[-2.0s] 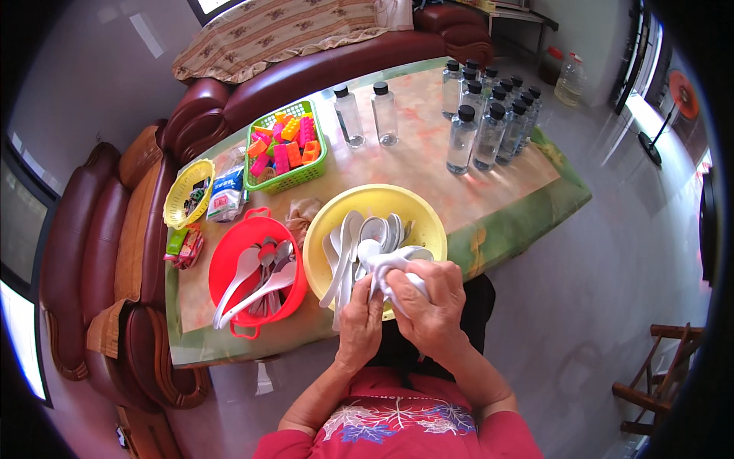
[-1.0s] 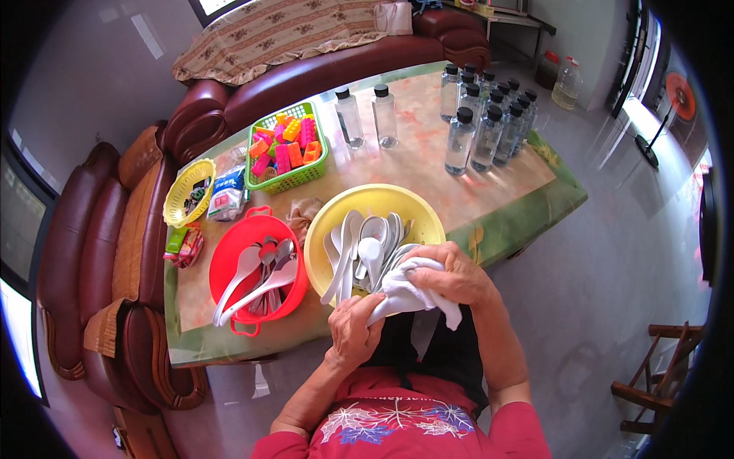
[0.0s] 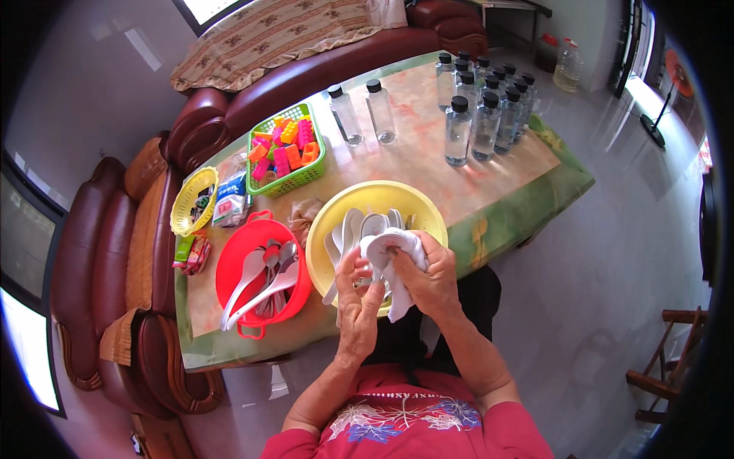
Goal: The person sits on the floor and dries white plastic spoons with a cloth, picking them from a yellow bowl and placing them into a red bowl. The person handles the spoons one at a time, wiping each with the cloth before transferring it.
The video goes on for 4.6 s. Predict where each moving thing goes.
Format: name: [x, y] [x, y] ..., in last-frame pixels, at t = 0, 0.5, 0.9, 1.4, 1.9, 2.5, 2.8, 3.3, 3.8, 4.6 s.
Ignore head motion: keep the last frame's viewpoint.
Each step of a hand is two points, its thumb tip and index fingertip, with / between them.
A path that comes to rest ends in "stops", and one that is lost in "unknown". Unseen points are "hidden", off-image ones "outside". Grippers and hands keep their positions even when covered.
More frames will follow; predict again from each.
white cloth: [396, 262] [393, 300] [375, 277] [379, 290] [375, 277] [391, 272] [397, 247] [358, 286] [374, 255] [375, 252]
white rice paddle with floral print: [382, 263] [354, 255] [357, 257] [364, 268] [370, 285] [387, 305] [387, 277] [368, 264] [368, 287] [374, 297]
left hand: [379, 281]/[366, 253] [334, 235]/[341, 220] [337, 246]/[354, 231] [341, 259]/[367, 256] [362, 271]/[392, 268] [387, 278]/[405, 281] [383, 288]/[395, 287] [350, 272]/[358, 254] [346, 266]/[369, 249] [354, 273]/[372, 256]
right hand: [390, 255]/[392, 243] [385, 292]/[387, 279] [381, 297]/[369, 272] [383, 315]/[374, 285] [375, 279]/[365, 256] [386, 272]/[384, 251] [387, 243]/[390, 227] [368, 304]/[363, 279] [372, 275]/[373, 248] [376, 266]/[376, 247]

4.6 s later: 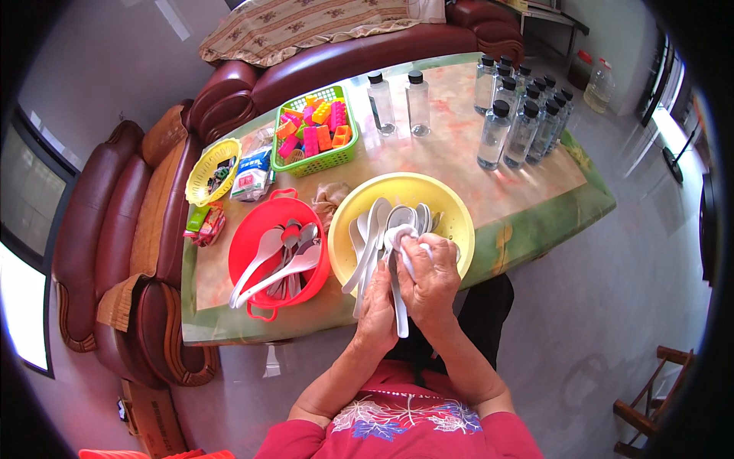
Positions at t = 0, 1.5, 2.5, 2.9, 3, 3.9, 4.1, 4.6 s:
white cloth: [405, 246] [404, 319] [465, 305] [460, 308] [459, 307] [452, 287] [441, 249] [416, 272]
white rice paddle with floral print: [397, 291] [295, 236] [309, 255] stops
white rice paddle with floral print: [441, 259] [441, 259] [441, 259] [436, 263] [431, 260] [405, 252] [413, 257] [417, 259]
left hand: [379, 264]/[399, 249] [295, 228]/[293, 211] [415, 283]/[400, 272] [411, 276]/[400, 269] [406, 271]/[397, 265] [393, 271]/[401, 270] [405, 278]/[414, 277] [408, 287]/[418, 283]
right hand: [403, 260]/[408, 241] [398, 312]/[396, 297] [464, 289]/[467, 275] [461, 292]/[464, 281] [459, 293]/[463, 282] [455, 275]/[461, 261] [438, 259]/[446, 243] [424, 279]/[422, 265]

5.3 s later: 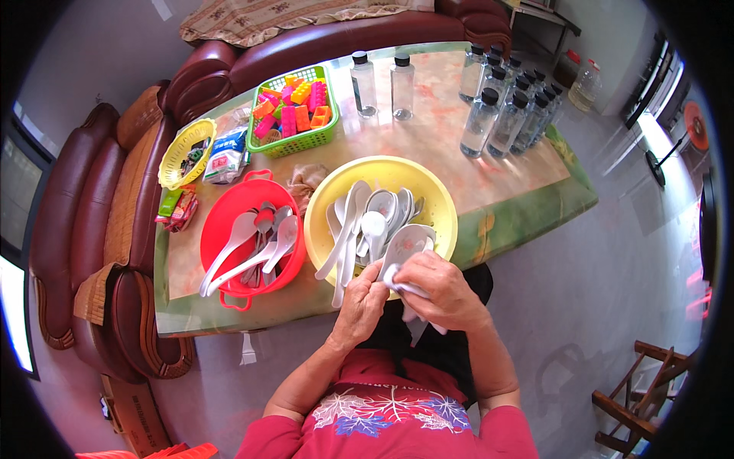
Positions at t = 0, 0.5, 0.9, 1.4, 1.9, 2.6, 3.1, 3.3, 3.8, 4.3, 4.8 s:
white cloth: [404, 293] [389, 255] [385, 248] [399, 250] [421, 234] [422, 232] [390, 252] [405, 246] [392, 263] [406, 219] [378, 252]
white rice paddle with floral print: [398, 255] [391, 240] [402, 246] [393, 246] [407, 243] [400, 248] [387, 246] [387, 253] [372, 238] [387, 254] [379, 232]
left hand: [380, 279]/[389, 261] [378, 280]/[386, 255] [389, 277]/[398, 276] [384, 265]/[394, 266] [398, 271]/[405, 268] [386, 282]/[393, 260] [364, 255]/[371, 236] [373, 262]/[373, 236] [352, 250]/[384, 259] [374, 254]/[393, 258] [348, 236]/[377, 226]
right hand: [407, 293]/[398, 280] [395, 273]/[388, 253] [395, 272]/[391, 250] [401, 260]/[403, 242] [417, 219]/[415, 201] [420, 218]/[417, 204] [388, 279]/[389, 253] [401, 262]/[406, 238] [398, 271]/[398, 246] [402, 222]/[410, 202] [377, 271]/[378, 246]

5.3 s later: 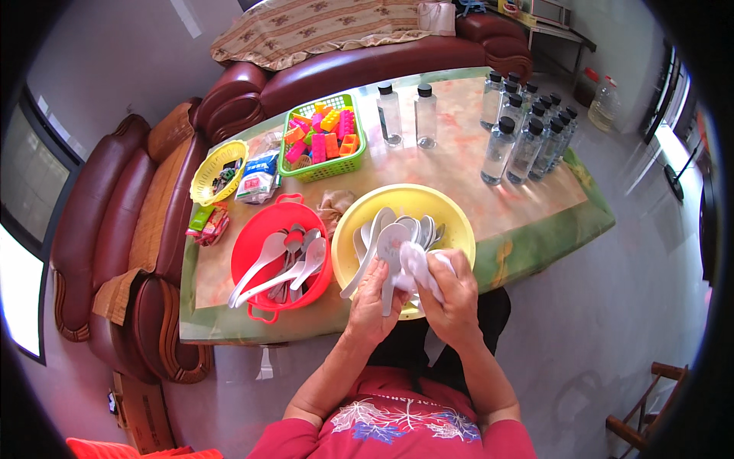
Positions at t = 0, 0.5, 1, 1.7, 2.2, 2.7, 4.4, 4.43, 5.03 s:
white cloth: [421, 270] [405, 328] [412, 257] [416, 274] [394, 302] [421, 324] [470, 312] [470, 311] [411, 271]
white rice paddle with floral print: [390, 257] [390, 259] [401, 276] [401, 260] [367, 269] [297, 249] [311, 251] stops
white plastic spoon: hidden [428, 278] [428, 278] [428, 278] [428, 278] [428, 278] [409, 251] [408, 251] [412, 267]
left hand: [377, 261]/[393, 246] [387, 267]/[399, 255] [402, 291]/[412, 284] [395, 269]/[403, 255] [348, 254]/[370, 241] [292, 251]/[282, 230] [396, 274]/[388, 275] [394, 273]/[387, 276] [400, 295]/[408, 305]
right hand: [417, 288]/[418, 263] [407, 330]/[406, 314] [422, 270]/[418, 248] [404, 265]/[402, 256] [387, 306]/[390, 299] [417, 323]/[416, 310] [469, 307]/[472, 293] [469, 307]/[473, 292] [412, 290]/[415, 266]

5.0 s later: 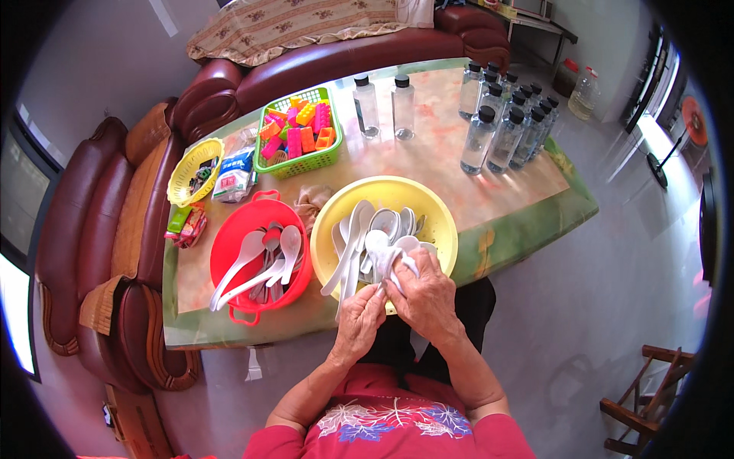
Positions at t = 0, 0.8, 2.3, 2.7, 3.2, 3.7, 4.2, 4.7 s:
white cloth: [392, 265] [409, 247] [394, 275] [392, 303] [376, 278] [353, 304] [384, 241] [364, 289]
white plastic spoon: [393, 262] [392, 263] [382, 260] [372, 276] [385, 312] [365, 282] [386, 295] [362, 265]
left hand: [382, 291]/[391, 300] [390, 288]/[401, 287] [367, 272]/[372, 261] [358, 267]/[360, 253] [384, 285]/[398, 274] [357, 264]/[376, 254] [379, 278]/[394, 266] [342, 259]/[364, 249]
right hand: [394, 284]/[395, 260] [405, 237]/[404, 222] [387, 278]/[385, 267] [388, 311]/[382, 277] [371, 285]/[380, 244] [364, 313]/[354, 292] [390, 240]/[387, 220] [369, 309]/[358, 287]

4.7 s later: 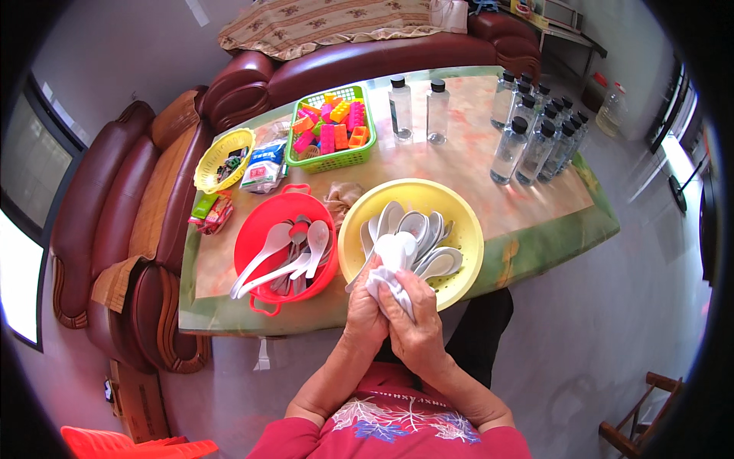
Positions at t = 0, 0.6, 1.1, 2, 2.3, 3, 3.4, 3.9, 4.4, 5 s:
white cloth: [390, 288] [399, 261] [400, 326] [384, 338] [402, 347] [416, 344] [419, 345] [426, 347] [439, 335] [429, 278]
white plastic spoon: [390, 264] [386, 271] [382, 279] [352, 268] [295, 246] [304, 241] [308, 233] stops
white plastic spoon: [435, 267] [435, 267] [435, 267] [435, 267] [435, 267] [435, 267] [435, 267] [435, 267] [428, 250] [421, 258]
left hand: [370, 257]/[392, 249] [372, 260]/[395, 243] [357, 259]/[389, 248] [328, 246]/[351, 244] [287, 222]/[294, 218] [308, 245]/[304, 226] [388, 270]/[382, 265] [405, 291]/[402, 281] [409, 277]/[404, 277] [407, 302]/[408, 280]
right hand: [393, 308]/[385, 285] [395, 283]/[390, 253] [399, 340]/[388, 319] [384, 351]/[371, 328] [403, 353]/[390, 331] [419, 350]/[409, 330] [420, 351]/[412, 330] [425, 352]/[418, 330] [437, 336]/[434, 316] [427, 281]/[422, 256]

